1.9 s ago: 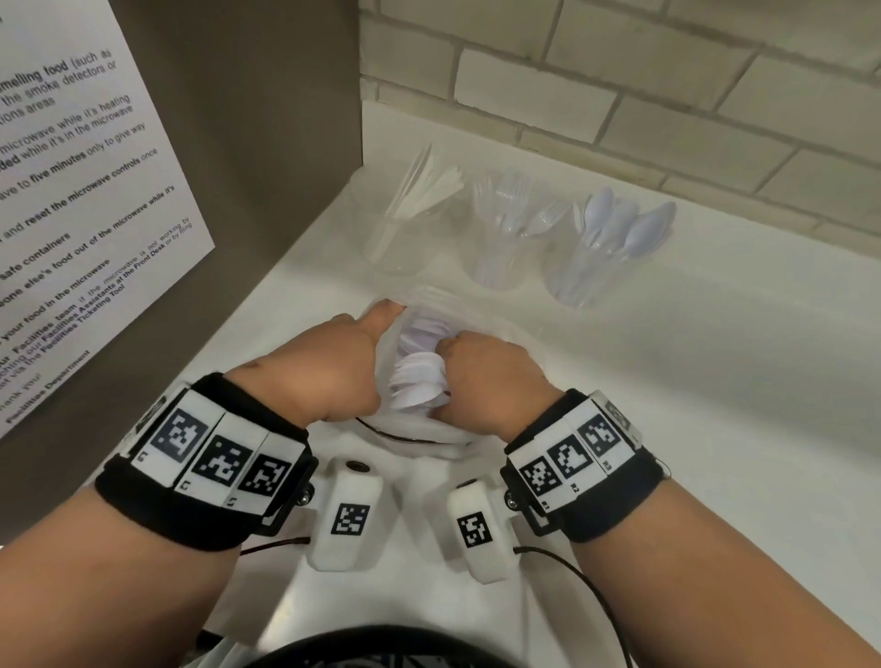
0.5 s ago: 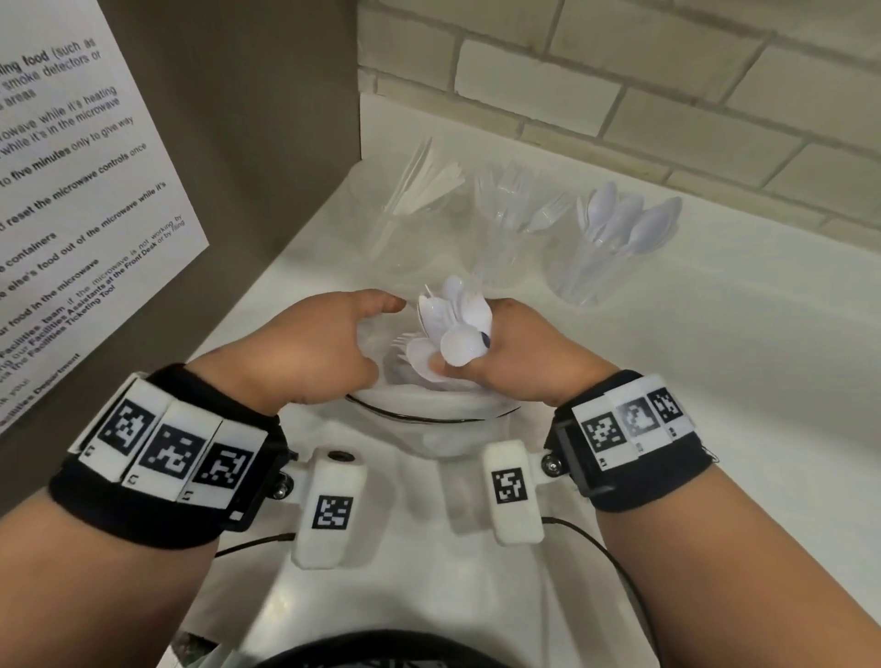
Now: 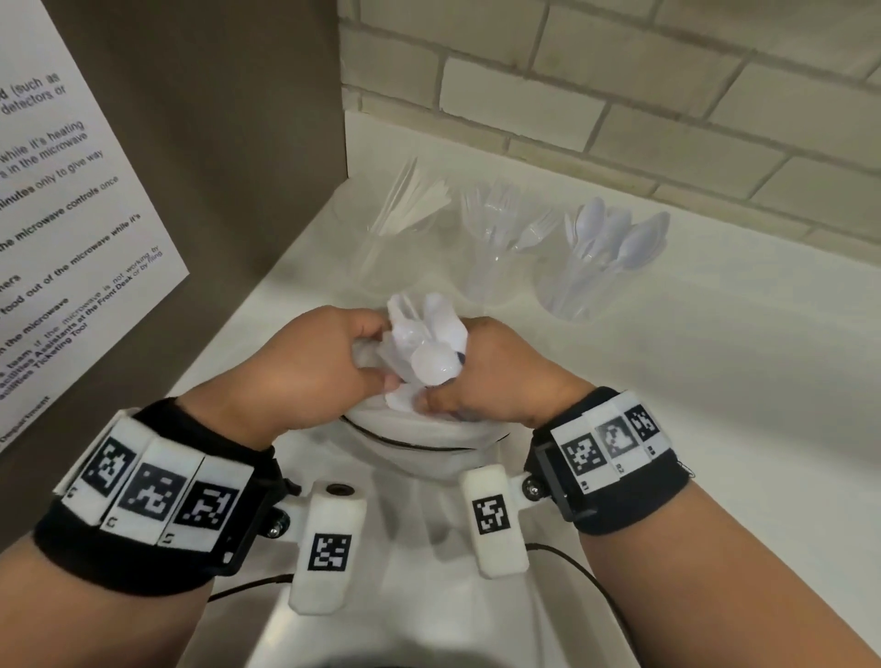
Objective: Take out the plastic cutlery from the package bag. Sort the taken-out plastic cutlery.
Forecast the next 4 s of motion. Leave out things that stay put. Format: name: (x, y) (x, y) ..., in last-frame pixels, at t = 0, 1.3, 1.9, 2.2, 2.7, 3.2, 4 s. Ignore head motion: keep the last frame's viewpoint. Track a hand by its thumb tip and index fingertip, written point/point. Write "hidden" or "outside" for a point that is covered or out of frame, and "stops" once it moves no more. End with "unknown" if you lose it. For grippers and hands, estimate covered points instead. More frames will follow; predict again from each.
bunch of white plastic spoons and other cutlery: (425, 344) (527, 162) (467, 194) (450, 192) (406, 208) (429, 204) (434, 199)
left hand: (399, 372)/(411, 335) (380, 228)/(440, 276) (407, 238)/(456, 237) (523, 281)/(408, 23) (452, 216)/(423, 132) (502, 243)/(503, 202) (511, 247)/(510, 221)
right hand: (415, 399)/(418, 362) (464, 170)/(473, 151) (410, 234)/(416, 211) (389, 275)/(401, 236) (380, 284)/(403, 254) (394, 291)/(389, 261) (406, 288)/(415, 279)

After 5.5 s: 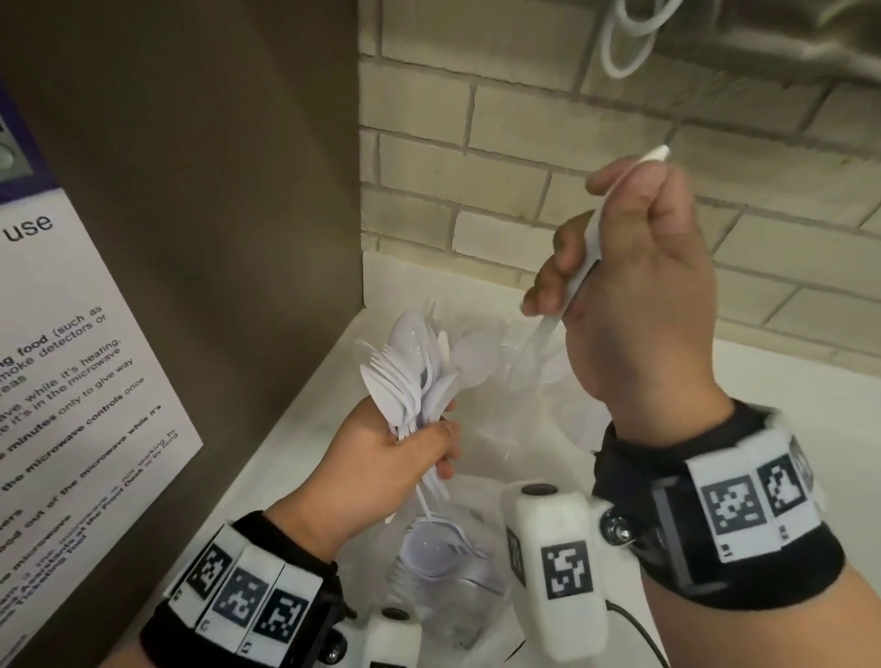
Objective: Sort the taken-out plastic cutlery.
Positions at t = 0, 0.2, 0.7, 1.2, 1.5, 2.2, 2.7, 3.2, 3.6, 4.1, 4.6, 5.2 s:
bunch of white plastic spoons and other cutlery: (412, 393) (407, 390) (409, 393) (414, 398) (416, 395) (299, 367) (363, 360) (390, 377) (402, 373) (405, 377) (417, 374) (404, 386)
white plastic knife: (592, 245) (492, 301) (479, 326) (519, 290) (619, 246) hidden hidden hidden hidden hidden hidden hidden
white plastic knife: hidden hidden hidden (485, 304) (556, 266) hidden hidden hidden hidden hidden hidden hidden
bunch of white plastic forks: hidden hidden hidden hidden hidden hidden hidden (393, 356) (496, 314) (464, 324) (568, 274) (414, 338)
left hand: (455, 428)/(452, 430) (451, 424)/(451, 423) (455, 425)/(459, 418) (455, 433)/(466, 421) (449, 422)/(445, 429) (356, 375)/(332, 365) (407, 378)/(399, 354) (456, 413)/(445, 354) (456, 405)/(438, 381) (442, 396)/(425, 366) (443, 401)/(409, 373) (421, 406)/(398, 371)
right hand: (635, 166)/(586, 194) (437, 314)/(445, 323) (436, 333)/(426, 330) (460, 304)/(459, 302) (628, 170)/(588, 178) (410, 288)/(424, 259) (361, 340)/(382, 320) (403, 360)/(388, 342) (528, 266)/(508, 268) (426, 314)/(436, 321) (543, 225)/(547, 223) (398, 338)/(415, 347)

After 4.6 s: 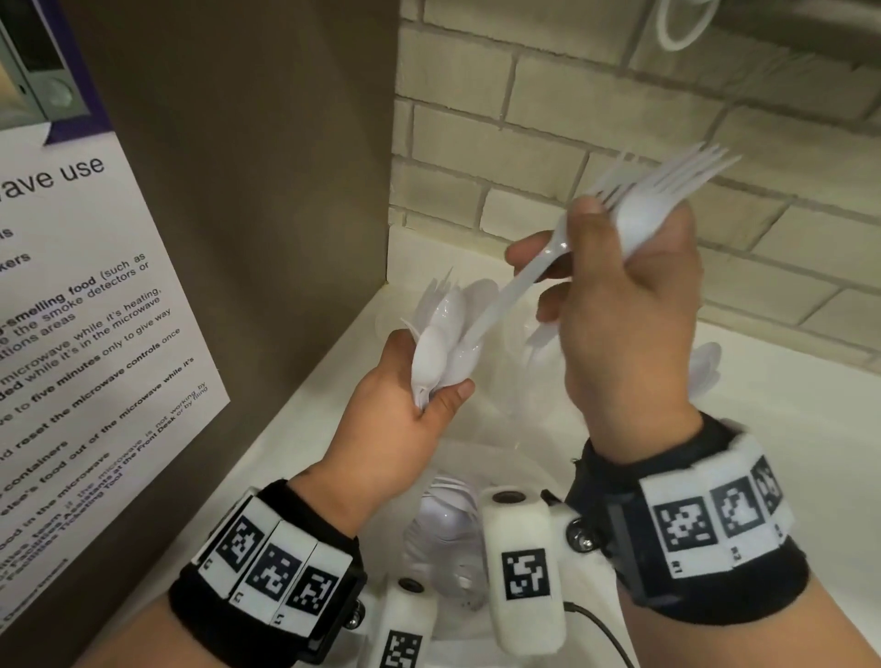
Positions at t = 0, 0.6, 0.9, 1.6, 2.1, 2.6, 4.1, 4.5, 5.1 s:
bunch of white plastic spoons and other cutlery: (440, 347) (427, 358) (436, 349) (458, 368) (465, 375) (476, 382) (442, 334) (441, 337) (449, 339)
bunch of white plastic forks: (626, 227) (456, 293) (499, 266) (653, 192) (544, 287) (543, 290) (602, 306) (554, 333) hidden
left hand: (465, 374)/(432, 345) (442, 379)/(421, 343) (454, 374)/(431, 344) (479, 392)/(460, 348) (493, 395)/(481, 344) (499, 403)/(482, 366) (477, 327)/(483, 341) (477, 333)/(482, 336) (486, 339)/(489, 337)
right hand: (585, 197)/(590, 195) (427, 305)/(445, 315) (426, 268)/(462, 256) (569, 173)/(608, 132) (468, 314)/(493, 315) (478, 308)/(504, 302) (541, 302)/(558, 289) (578, 281)/(590, 259) (505, 324)/(519, 268)

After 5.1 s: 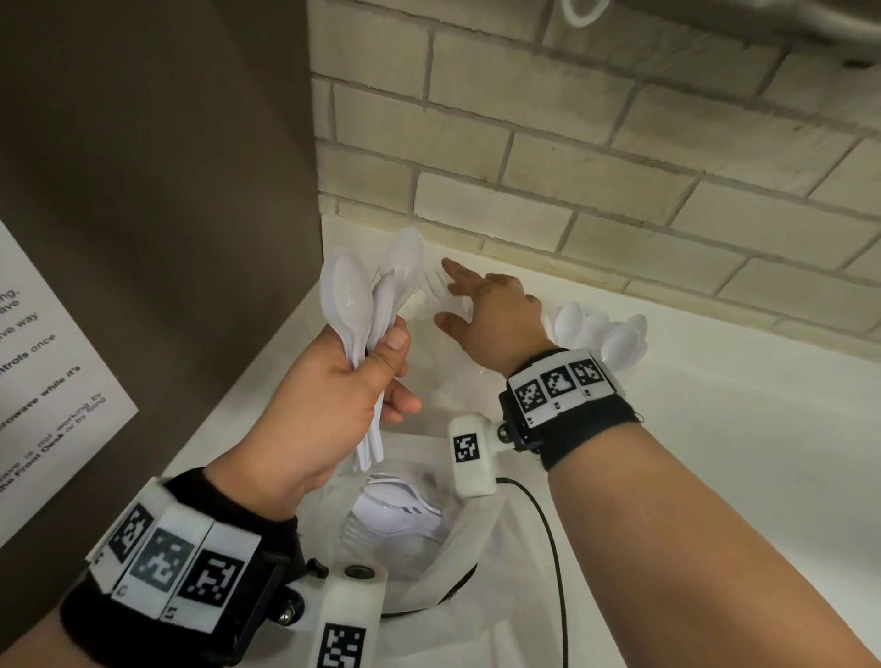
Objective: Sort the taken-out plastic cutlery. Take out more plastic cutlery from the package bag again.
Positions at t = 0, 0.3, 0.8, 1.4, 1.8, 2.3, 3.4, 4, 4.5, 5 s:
bunch of white plastic spoons and other cutlery: (368, 328) (366, 326) (350, 330) (375, 340) (378, 341) (390, 350) (444, 371) (579, 332) (586, 336) (573, 344)
left hand: (403, 325)/(412, 323) (400, 326)/(411, 332) (383, 324)/(396, 329) (407, 330)/(418, 336) (413, 338)/(425, 339) (413, 335)/(441, 350) (467, 413)/(465, 378) (472, 460)/(454, 389) (416, 488)/(422, 484) (381, 476)/(398, 482)
right hand: (439, 309)/(451, 252) (433, 285)/(440, 231) (476, 274)/(459, 259) (505, 323)/(500, 308) (527, 295)/(512, 291) (440, 273)/(413, 278) (415, 367)/(421, 292) (581, 289)/(616, 268) (593, 304)/(606, 301) (562, 313)/(575, 294)

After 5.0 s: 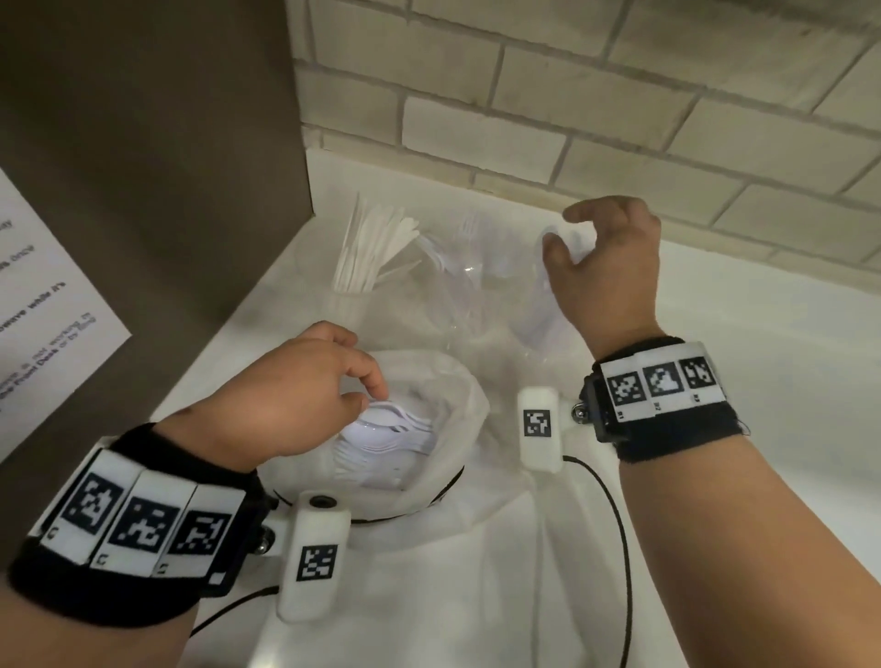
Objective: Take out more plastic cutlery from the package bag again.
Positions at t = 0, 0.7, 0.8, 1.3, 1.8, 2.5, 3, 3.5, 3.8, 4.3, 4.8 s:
clear plastic cutlery bag: (396, 443) (387, 460) (383, 454) (372, 452) (370, 446) (367, 450) (368, 453) (369, 454) (361, 461) (355, 471) (360, 487)
bunch of mixed white plastic cutlery: (383, 441) (365, 455) (363, 450) (360, 439) (359, 440) (366, 429) (360, 444) (366, 447) (366, 437) (386, 421) (388, 409)
left hand: (373, 397)/(389, 401) (323, 501)/(373, 387) (328, 505)/(371, 385) (304, 483)/(356, 379) (309, 478)/(355, 377) (308, 492)/(350, 382) (315, 492)/(354, 377) (317, 489)/(355, 373) (311, 487)/(355, 382) (312, 454)/(355, 374) (365, 415)/(388, 376)
right hand: (551, 236)/(565, 217) (393, 494)/(373, 412) (383, 487)/(380, 418) (376, 481)/(382, 426) (384, 469)/(376, 411) (394, 443)/(381, 408) (385, 480)/(370, 426) (388, 487)/(383, 423) (382, 468)/(388, 421) (400, 456)/(390, 411) (386, 467)/(373, 389)

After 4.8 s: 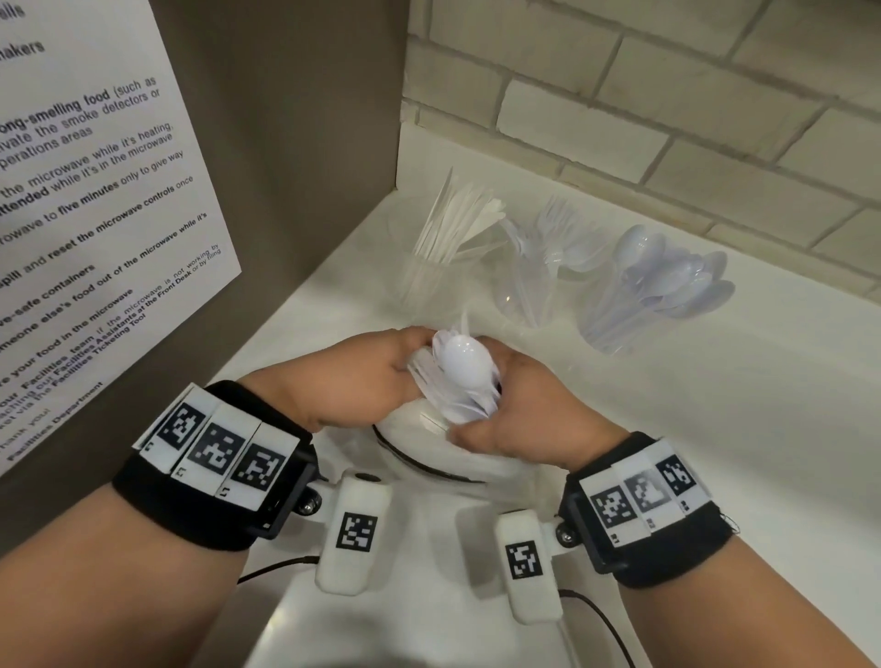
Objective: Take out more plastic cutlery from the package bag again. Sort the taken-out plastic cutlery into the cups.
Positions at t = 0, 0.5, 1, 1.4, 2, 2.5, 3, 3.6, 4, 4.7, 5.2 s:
clear plastic cutlery bag: (443, 434) (443, 421) (455, 400) stops
bunch of mixed white plastic cutlery: (460, 376) (505, 348) (567, 252) (539, 217) (512, 252) (441, 257) (440, 275) (454, 272) (433, 245) (431, 222) (440, 271)
left hand: (438, 378)/(462, 346) (382, 376)/(425, 336) (435, 277)/(444, 274) (476, 288)/(511, 276) (461, 170)/(439, 159) (470, 257)/(481, 191) (449, 237)/(440, 171) (505, 325)/(526, 287) (485, 285)/(485, 275) (484, 255)/(473, 247) (483, 298)/(464, 271)
right hand: (449, 429)/(445, 356) (462, 385)/(471, 343) (508, 257)/(541, 218) (474, 221)/(508, 201) (455, 283)/(471, 247) (407, 328)/(438, 277) (396, 382)/(410, 338) (429, 380)/(402, 350) (403, 411)/(385, 367) (496, 275)/(417, 282) (464, 152)/(439, 106)

